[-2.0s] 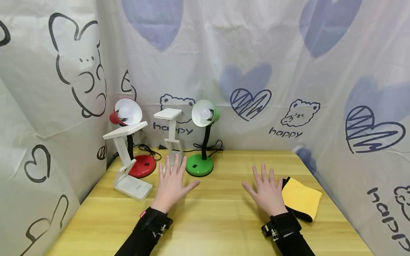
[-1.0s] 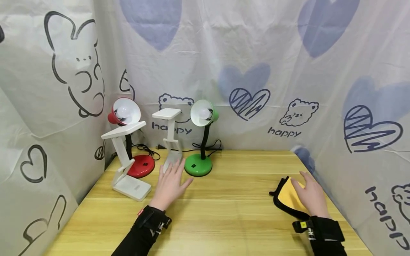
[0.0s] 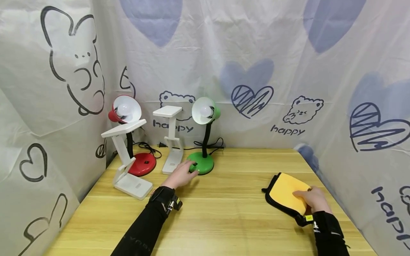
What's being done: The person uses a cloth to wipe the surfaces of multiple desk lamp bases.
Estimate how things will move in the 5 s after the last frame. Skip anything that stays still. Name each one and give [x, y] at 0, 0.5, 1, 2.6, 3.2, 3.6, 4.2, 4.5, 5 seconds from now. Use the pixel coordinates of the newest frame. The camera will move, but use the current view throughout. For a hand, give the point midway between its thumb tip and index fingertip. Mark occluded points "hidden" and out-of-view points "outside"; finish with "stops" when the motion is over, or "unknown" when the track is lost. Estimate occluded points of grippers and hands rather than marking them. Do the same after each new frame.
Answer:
green desk lamp: [207, 137] [206, 137] [207, 137] [211, 145] [213, 148] [213, 148] [211, 150] [207, 152] [208, 153]
yellow cloth with black trim: [288, 193] [279, 181] [282, 178] hidden [281, 176] [281, 175] [281, 174] [279, 172] [249, 169]
left hand: [195, 167] [196, 170] [200, 173] [209, 179] [217, 184] [212, 166] [211, 165] [210, 169] [210, 173]
right hand: [297, 193] [287, 176] [293, 177] unknown

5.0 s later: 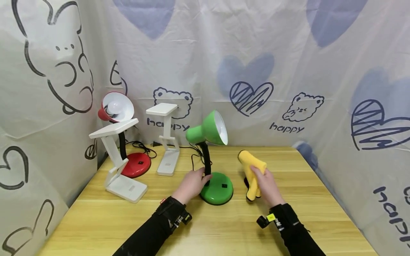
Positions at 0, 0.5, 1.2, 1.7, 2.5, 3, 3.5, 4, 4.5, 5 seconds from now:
yellow cloth with black trim: [251, 173] [227, 178] [227, 171] [228, 177] [225, 179] [227, 170] [227, 171] [226, 186] [219, 193] [215, 192]
right hand: [248, 167] [211, 186] [214, 176] [216, 184] [215, 188] [213, 177] [213, 179] [214, 195] [208, 206] [203, 204]

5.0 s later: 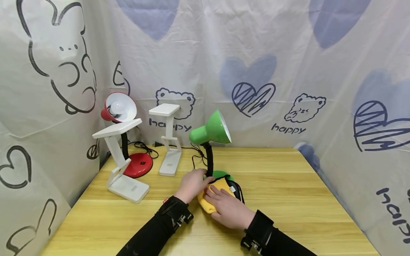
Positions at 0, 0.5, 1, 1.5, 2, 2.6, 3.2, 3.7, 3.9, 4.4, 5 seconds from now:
yellow cloth with black trim: [217, 192] [228, 191] [231, 177] [228, 169] [228, 177] [219, 194] [216, 194] [232, 187] [232, 184] [227, 173] [224, 172]
right hand: [205, 204] [223, 200] [223, 182] [215, 173] [216, 184] [209, 207] [209, 206] [227, 195] [227, 189] [219, 174] [216, 170]

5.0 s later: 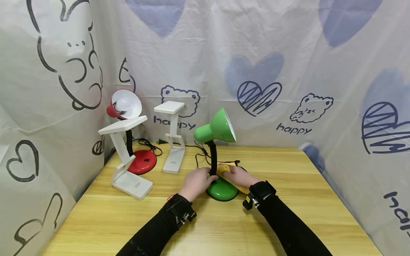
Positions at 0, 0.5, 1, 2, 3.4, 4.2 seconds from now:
yellow cloth with black trim: [227, 171] [244, 187] [244, 187] [223, 172] [251, 190] [230, 194]
right hand: [220, 169] [240, 185] [239, 184] [209, 168] [243, 185] [227, 205]

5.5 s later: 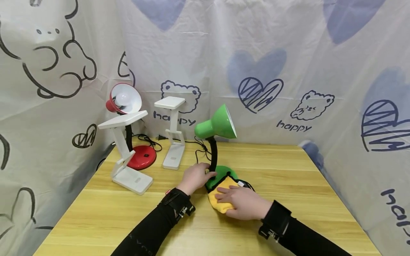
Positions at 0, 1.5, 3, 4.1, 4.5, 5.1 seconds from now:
yellow cloth with black trim: [225, 194] [224, 172] [226, 173] [233, 176] [246, 189] [247, 210]
right hand: [219, 204] [210, 163] [211, 161] [226, 167] [239, 180] [233, 201]

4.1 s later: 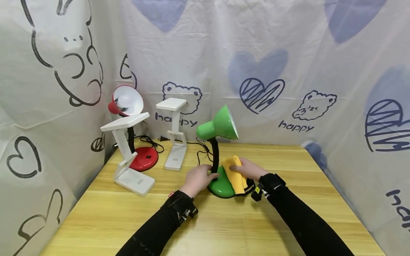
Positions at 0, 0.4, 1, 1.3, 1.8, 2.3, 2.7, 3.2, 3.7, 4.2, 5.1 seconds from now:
yellow cloth with black trim: [235, 176] [248, 190] [249, 211] [232, 201] [217, 194] [221, 196] [237, 201] [245, 198] [229, 184] [234, 186] [219, 198]
right hand: [228, 168] [241, 181] [235, 202] [223, 206] [202, 200] [210, 203] [230, 205] [234, 181] [221, 164] [219, 175] [203, 197]

